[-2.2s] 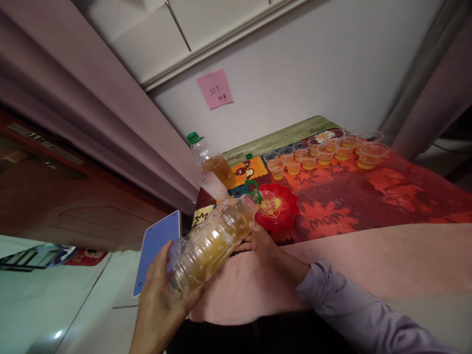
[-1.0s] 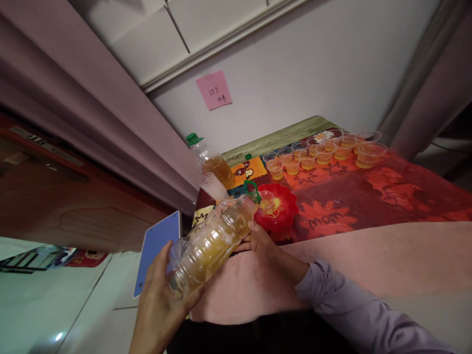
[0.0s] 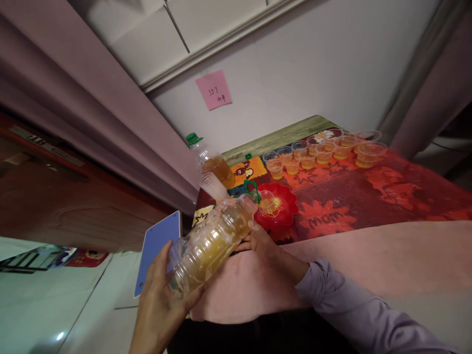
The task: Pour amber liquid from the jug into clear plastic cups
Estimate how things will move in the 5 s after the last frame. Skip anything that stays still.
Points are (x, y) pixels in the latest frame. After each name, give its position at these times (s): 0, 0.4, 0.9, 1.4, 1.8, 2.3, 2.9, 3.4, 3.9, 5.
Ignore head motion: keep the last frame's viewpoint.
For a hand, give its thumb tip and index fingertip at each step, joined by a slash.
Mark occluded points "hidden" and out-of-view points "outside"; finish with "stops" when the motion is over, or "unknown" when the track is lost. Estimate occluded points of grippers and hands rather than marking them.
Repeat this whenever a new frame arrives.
open clear jug with green handle: (213, 246) (213, 245) (215, 240) (202, 239) (201, 238) (204, 236) (199, 237) (198, 237) (200, 237) (202, 241)
clear plastic cup: (266, 203) (266, 203) (266, 203) (266, 203) (266, 203) (267, 202) (290, 180) (342, 157) hidden (345, 161)
left hand: (202, 276)/(169, 241) (202, 276)/(170, 241) (209, 270)/(175, 241) (216, 275)/(188, 258) (215, 276)/(189, 258) (216, 277)/(190, 258) (215, 273)/(189, 255) (216, 271)/(189, 254) (215, 272)/(189, 257) (213, 281)/(188, 259)
right hand: (247, 220)/(233, 221) (247, 219)/(233, 221) (247, 220)/(239, 212) (246, 227)/(229, 225) (233, 246)/(234, 246) (263, 209)/(267, 190) (287, 184)/(295, 171) (334, 158)/(348, 144) unknown

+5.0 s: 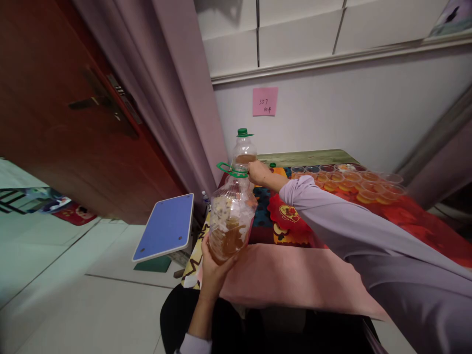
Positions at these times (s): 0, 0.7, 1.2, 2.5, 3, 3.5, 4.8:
open clear jug with green handle: (230, 217) (231, 215) (229, 214) (252, 222) (247, 224) (248, 224) (251, 219)
clear plastic cup: hidden (278, 180) (292, 204) stops
left hand: (237, 254)/(210, 231) (237, 253)/(211, 231) (237, 251)/(211, 231) (246, 249)/(215, 220) (241, 249)/(211, 216) (243, 249)/(212, 215) (244, 240)/(220, 205)
right hand: (246, 175)/(245, 175) (283, 181)/(280, 182) (297, 208)/(292, 208) (288, 210)/(275, 195) (282, 213)/(275, 196) (283, 211)/(274, 198) (282, 211)/(276, 203)

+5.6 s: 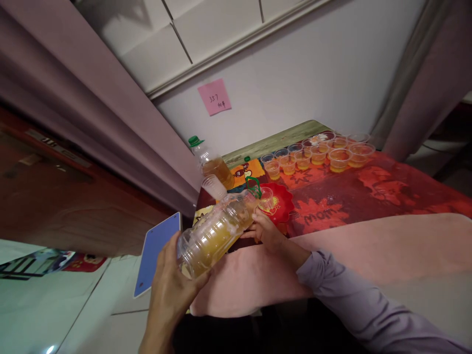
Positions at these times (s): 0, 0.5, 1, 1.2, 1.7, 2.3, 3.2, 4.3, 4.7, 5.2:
left hand: (209, 263)/(180, 231) (209, 262)/(180, 231) (209, 262)/(180, 230) (209, 262)/(180, 230) (210, 263)/(181, 230) (210, 263)/(180, 231) (210, 265)/(179, 231) (211, 264)/(180, 231) (215, 263)/(184, 233) (218, 265)/(190, 247)

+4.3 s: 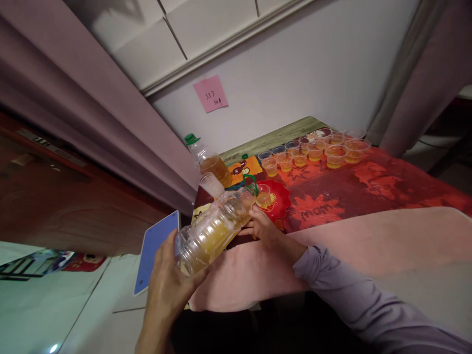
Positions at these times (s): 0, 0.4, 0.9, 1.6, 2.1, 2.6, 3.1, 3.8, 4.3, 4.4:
open clear jug with green handle: (215, 233) (216, 228) (209, 227) (200, 229) (197, 230) (197, 230) (199, 229) stops
clear plastic cup: (263, 197) (263, 197) (263, 197) (260, 198) (264, 188) (315, 160) stops
left hand: (208, 261)/(177, 229) (212, 260)/(181, 230) (216, 261)/(188, 245) (210, 263)/(187, 249) stops
right hand: (246, 211)/(241, 206) (246, 212)/(242, 202) (247, 213)/(236, 205) (256, 199)/(258, 186) (259, 189)/(264, 178) (307, 163)/(315, 149) (300, 162)/(308, 145) unknown

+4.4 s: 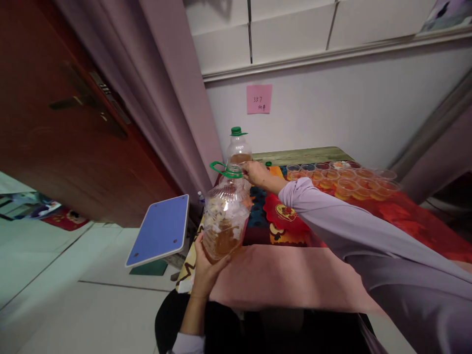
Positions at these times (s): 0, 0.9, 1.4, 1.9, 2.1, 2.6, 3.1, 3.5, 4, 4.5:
open clear jug with green handle: (226, 217) (224, 215) (224, 215) (241, 216) (243, 219) stops
clear plastic cup: (244, 175) (287, 205) stops
left hand: (230, 255)/(205, 231) (231, 253)/(204, 229) (232, 252)/(206, 229) (243, 249)/(211, 225) (242, 247)/(208, 221) (236, 247)/(206, 215) (236, 244)/(210, 209) (237, 243)/(210, 207) (235, 241)/(212, 204) (236, 242)/(212, 204)
right hand: (244, 174)/(243, 177) (294, 207)/(290, 208) (277, 209)/(274, 203) (269, 221)/(264, 199) (270, 220)/(265, 202) (273, 217)/(263, 206) (275, 216)/(264, 207) (277, 214)/(264, 210) stops

